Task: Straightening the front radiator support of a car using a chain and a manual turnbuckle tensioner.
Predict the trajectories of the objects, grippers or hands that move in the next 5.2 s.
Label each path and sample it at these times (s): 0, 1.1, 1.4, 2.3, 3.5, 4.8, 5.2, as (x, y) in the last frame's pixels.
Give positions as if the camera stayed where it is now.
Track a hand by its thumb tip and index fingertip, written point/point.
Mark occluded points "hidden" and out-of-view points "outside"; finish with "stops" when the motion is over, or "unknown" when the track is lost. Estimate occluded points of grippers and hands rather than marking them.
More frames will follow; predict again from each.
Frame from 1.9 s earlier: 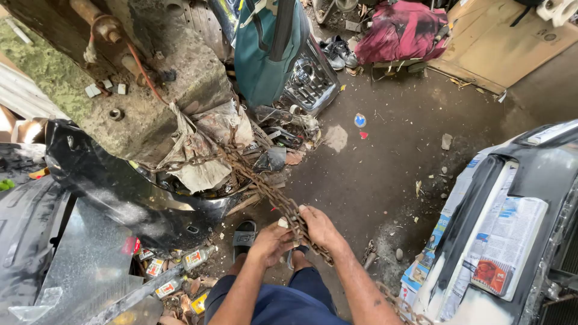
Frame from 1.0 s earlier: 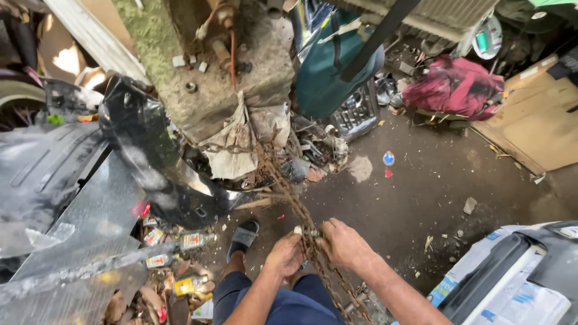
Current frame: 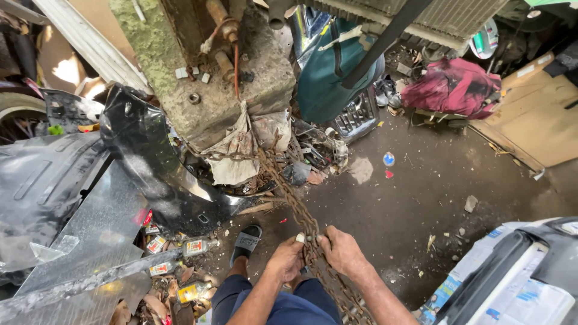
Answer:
right hand: (320, 237)/(328, 238) (327, 228)/(327, 232) (327, 228)/(327, 233) (327, 229)/(326, 236) (316, 238)/(329, 236) (316, 230)/(326, 237) (317, 232)/(327, 238)

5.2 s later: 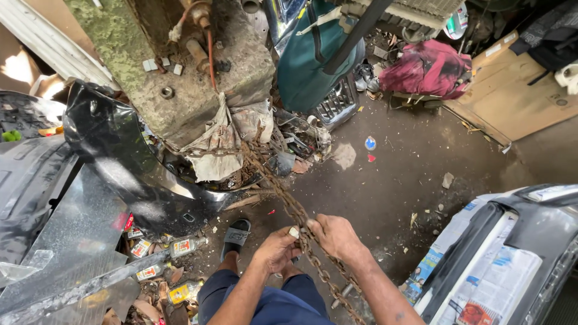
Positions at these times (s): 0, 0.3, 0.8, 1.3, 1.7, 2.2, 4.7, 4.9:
rusty steel chain: (303, 226) (304, 224) (306, 223) (299, 219) (301, 212) (300, 205) (345, 320) outside
left hand: (297, 228)/(304, 229) (296, 226)/(303, 227) (298, 226)/(301, 226) (291, 226)/(293, 228) (295, 223)/(291, 223) (295, 216)/(296, 219) (324, 288)/(332, 283) outside
right hand: (310, 221)/(321, 227) (316, 222)/(321, 227) (316, 218)/(320, 221) (312, 212)/(316, 220) (315, 206)/(318, 214) (314, 202)/(315, 213) outside outside

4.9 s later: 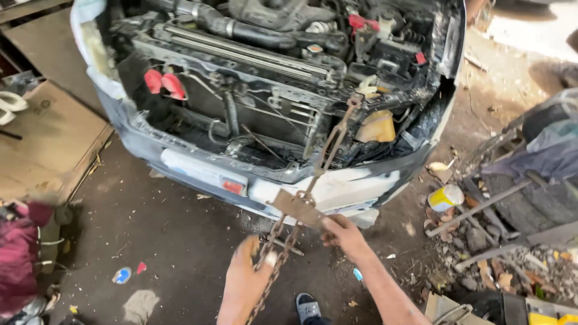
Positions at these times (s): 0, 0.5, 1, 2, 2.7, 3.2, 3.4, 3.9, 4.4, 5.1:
rusty steel chain: (269, 282) (277, 251) (272, 239) hidden hidden hidden hidden (200, 285) (187, 299) (182, 290)
rusty turnbuckle: (331, 149) (331, 149) (310, 134) (306, 129) (307, 133) (306, 137) (307, 129) (298, 140) (295, 133) (299, 136)
rusty metal plate bracket: (299, 209) (286, 208) (277, 213) (277, 218) (273, 225) (271, 215) (278, 200) (275, 206) (270, 200) (270, 201)
left hand: (269, 261)/(254, 244) (286, 205)/(275, 203) (272, 205)/(267, 209) (267, 205)/(265, 215) (261, 206)/(261, 220) (277, 202)/(271, 202) (279, 199)/(281, 198) (271, 201)/(272, 200) stops
right hand: (327, 223)/(325, 221) (321, 203)/(319, 208) (319, 134)/(302, 132) (307, 124)/(302, 125) (301, 133)/(300, 138) (308, 124)/(299, 131) (316, 132)/(305, 132) (303, 130)/(302, 134) (308, 129)/(296, 130) (301, 128)/(300, 132)

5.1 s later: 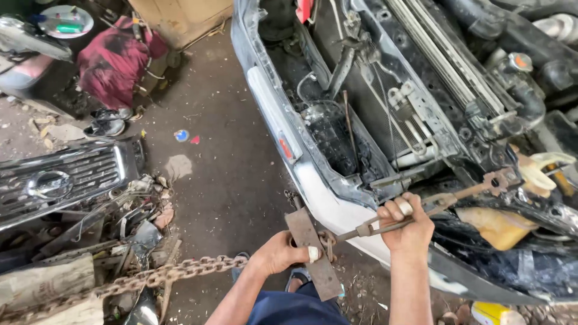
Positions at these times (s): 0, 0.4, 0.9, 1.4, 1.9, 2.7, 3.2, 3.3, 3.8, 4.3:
rusty steel chain: (172, 273) (199, 265) (266, 267) (229, 245) (274, 259) (306, 246) (306, 251) (306, 252) (307, 258) (313, 250)
rusty turnbuckle: (406, 215) (410, 221) (408, 227) (407, 224) (412, 223) (404, 216) (420, 230) (412, 226) (412, 226) (419, 231)
rusty metal plate bracket: (313, 254) (311, 250) (309, 266) (320, 283) (310, 263) (309, 256) (309, 257) (309, 257) (309, 258) (313, 253)
left hand: (315, 255)/(317, 245) (308, 269)/(302, 233) (327, 240)/(332, 268) (325, 245)/(297, 225) (292, 219)/(299, 231) (310, 250)/(301, 232) unknown
right hand: (416, 198)/(412, 203) (417, 201)/(412, 205) (415, 206)/(410, 207) (413, 206)/(408, 206) (421, 208)/(412, 203) (423, 211)/(404, 210) (440, 227)/(426, 224) (431, 216)/(417, 216) (429, 219)/(424, 211) (445, 231)/(420, 216)

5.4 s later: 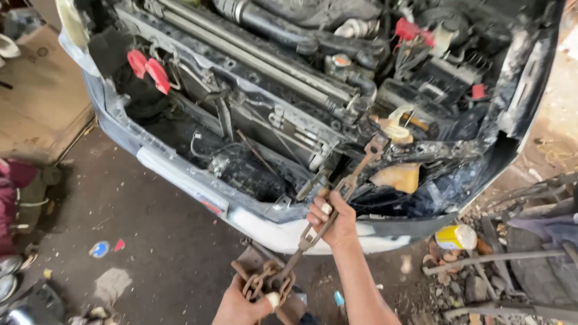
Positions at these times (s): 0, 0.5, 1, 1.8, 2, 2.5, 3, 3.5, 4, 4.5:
rusty steel chain: (264, 280) (262, 284) (261, 283) (260, 283) outside outside outside outside (283, 287) (278, 284)
rusty turnbuckle: (329, 212) (322, 211) (326, 219) (319, 214) (326, 211) (329, 203) (335, 200) (333, 215) (338, 213) (323, 210)
rusty metal plate bracket: (269, 285) (265, 289) (262, 285) (258, 279) (258, 270) (258, 281) (263, 281) (264, 284) (271, 276) (264, 276)
right hand: (337, 196)/(323, 198) (326, 199)/(321, 208) (330, 192)/(326, 196) (321, 206)/(316, 209) (336, 206)/(324, 200) (345, 195)/(324, 193) (350, 193)/(341, 203) (347, 200)/(338, 198) (339, 189)/(334, 196) (329, 197)/(326, 205)

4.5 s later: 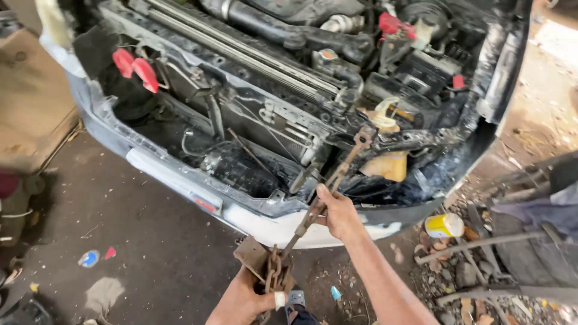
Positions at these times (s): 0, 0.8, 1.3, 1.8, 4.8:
rusty turnbuckle: (321, 200) (329, 211) (324, 200) (329, 209) (332, 201)
rusty metal plate bracket: (262, 263) (270, 279) (263, 272) (268, 278) hidden
left hand: (283, 290)/(270, 253) (273, 274)/(268, 268) (266, 271)/(263, 268) (272, 274)/(269, 267) unknown
right hand: (327, 188)/(324, 196) (329, 190)/(325, 194) (325, 188)/(323, 194) (334, 183)/(330, 186) (341, 182)/(328, 185)

